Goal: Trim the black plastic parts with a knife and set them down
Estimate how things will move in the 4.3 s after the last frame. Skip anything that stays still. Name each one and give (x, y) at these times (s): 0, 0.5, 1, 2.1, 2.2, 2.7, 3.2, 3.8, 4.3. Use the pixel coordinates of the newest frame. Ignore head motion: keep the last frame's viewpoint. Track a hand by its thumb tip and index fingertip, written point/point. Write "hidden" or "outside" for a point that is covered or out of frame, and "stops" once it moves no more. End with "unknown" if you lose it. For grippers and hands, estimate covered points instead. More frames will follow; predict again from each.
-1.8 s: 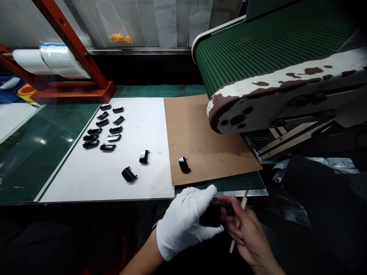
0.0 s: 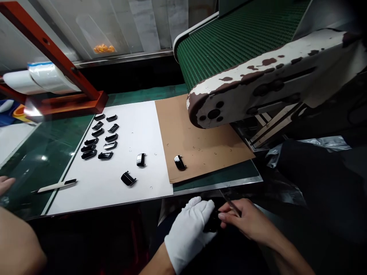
white-handled trimming knife: (231, 204) (249, 204) hidden (227, 205) (227, 206) (230, 205) (228, 204) (226, 206) (227, 207)
glossy black plastic cover: (211, 220) (216, 217) (208, 203) (202, 217) (203, 216) (202, 213) (198, 213) (198, 209) (197, 209)
left hand: (214, 229)/(216, 206) (213, 228)/(217, 208) (225, 220)/(212, 183) (228, 238)/(206, 185) (229, 237)/(206, 184) (231, 237)/(206, 186) (226, 235)/(202, 185) (221, 227)/(199, 183) (218, 228)/(198, 182)
right hand: (218, 213)/(219, 221) (255, 207)/(247, 204) unknown

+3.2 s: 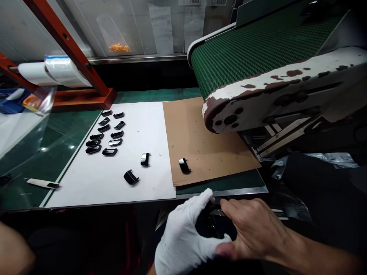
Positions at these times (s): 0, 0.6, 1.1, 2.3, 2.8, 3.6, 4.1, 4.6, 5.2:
white-handled trimming knife: (238, 214) (235, 216) (236, 217) (214, 222) (222, 216) (237, 207) (242, 221) (242, 215) (239, 208)
glossy black plastic cover: (185, 166) (185, 166) (185, 166) (185, 166) (185, 166) (197, 188) (206, 198) (209, 203) (214, 213)
glossy black plastic cover: (212, 220) (210, 216) (208, 216) (160, 189) (155, 183) (148, 175) stops
left hand: (237, 247)/(211, 191) (230, 237)/(207, 188) (226, 238)/(205, 187) (165, 192)/(165, 170) (160, 179)/(159, 165) (132, 143)/(134, 141) (144, 146)/(148, 139) (230, 229)/(207, 171) (235, 241)/(214, 179)
right hand: (217, 255)/(227, 221) (218, 247)/(227, 221) (218, 246)/(226, 222) (209, 237)/(198, 202) unknown

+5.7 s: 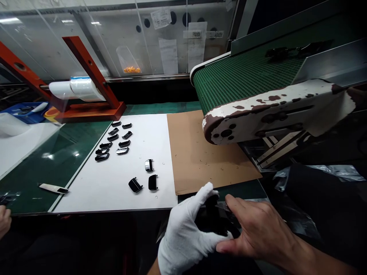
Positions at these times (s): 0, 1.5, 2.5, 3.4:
glossy black plastic cover: (212, 215) (219, 218) (215, 212) (218, 212)
left hand: (236, 244)/(213, 185) (238, 245)/(214, 184) (234, 234)/(211, 185) (235, 229)/(212, 185)
right hand: (220, 253)/(227, 210) (224, 261)/(228, 204) (222, 248)/(233, 219) (224, 242)/(235, 220)

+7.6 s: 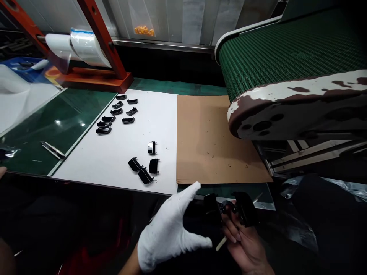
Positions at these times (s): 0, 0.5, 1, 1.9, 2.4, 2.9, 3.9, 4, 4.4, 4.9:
white-handled trimming knife: hidden (235, 228) (239, 227) (248, 226) (236, 219) (239, 216) (279, 240) (284, 243) (281, 223) (251, 218)
glossy black plastic cover: hidden (208, 215) (206, 215) (206, 239) (211, 256) (207, 236) (211, 252) (216, 254) (192, 160) (192, 164)
glossy black plastic cover: hidden (245, 211) (244, 220) (242, 239) (238, 246) (243, 233) (293, 250) (300, 252) (262, 199) (210, 216)
black plastic runner: hidden (226, 211) (225, 220) (222, 238) (224, 248) (224, 233) (265, 245) (270, 247) (251, 213) (235, 218)
left hand: (211, 244)/(200, 182) (221, 243)/(209, 180) (222, 241)/(209, 181) (213, 250)/(220, 211) outside/(214, 219) (231, 261)/(214, 205) outside/(222, 226) (227, 273)/(216, 207) (196, 169)/(197, 148) (209, 217)/(205, 185)

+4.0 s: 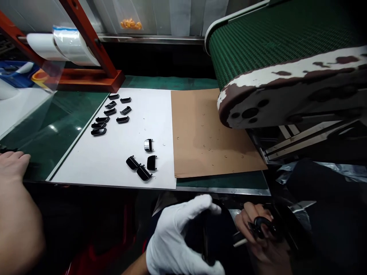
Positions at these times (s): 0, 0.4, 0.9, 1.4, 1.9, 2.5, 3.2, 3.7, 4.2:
white-handled trimming knife: (275, 222) (273, 205) (245, 203) (235, 201) (237, 201) (231, 205) (227, 200) (244, 206) (266, 214)
glossy black plastic cover: (212, 237) (188, 154) (189, 158) stops
glossy black plastic cover: (290, 229) (255, 185) (207, 205) (205, 211) (198, 202) (197, 211) (199, 207) (203, 210) (211, 213)
black plastic runner: (263, 227) (246, 199) (231, 205) (222, 207) (212, 198) (209, 207) (209, 202) hidden hidden
left hand: (223, 253)/(210, 195) (193, 162)/(193, 142) (205, 206)/(201, 176) (223, 239)/(211, 183) (201, 213)/(202, 179) (203, 221)/(200, 188) (200, 214)/(203, 191) (215, 227)/(210, 189) (227, 232)/(217, 190)
right hand: (252, 229)/(252, 232) (252, 195)/(252, 198) (230, 199)/(225, 210) (217, 203)/(214, 215) (216, 198)/(211, 194) (208, 201)/(205, 204) (206, 202)/(205, 201) unknown

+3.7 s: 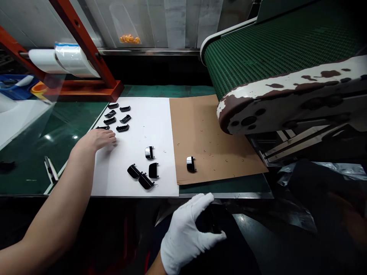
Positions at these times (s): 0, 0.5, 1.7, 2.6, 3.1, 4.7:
white-handled trimming knife: (250, 211) (272, 218) (238, 218) (239, 220) (237, 227) hidden
glossy black plastic cover: (209, 218) (218, 220) (222, 228) (215, 219) (213, 217) (120, 153)
left hand: (223, 235)/(214, 195) (235, 240)/(222, 196) (241, 254)/(216, 191) (236, 246)/(211, 189) (236, 245)/(210, 187) (170, 155)/(167, 142)

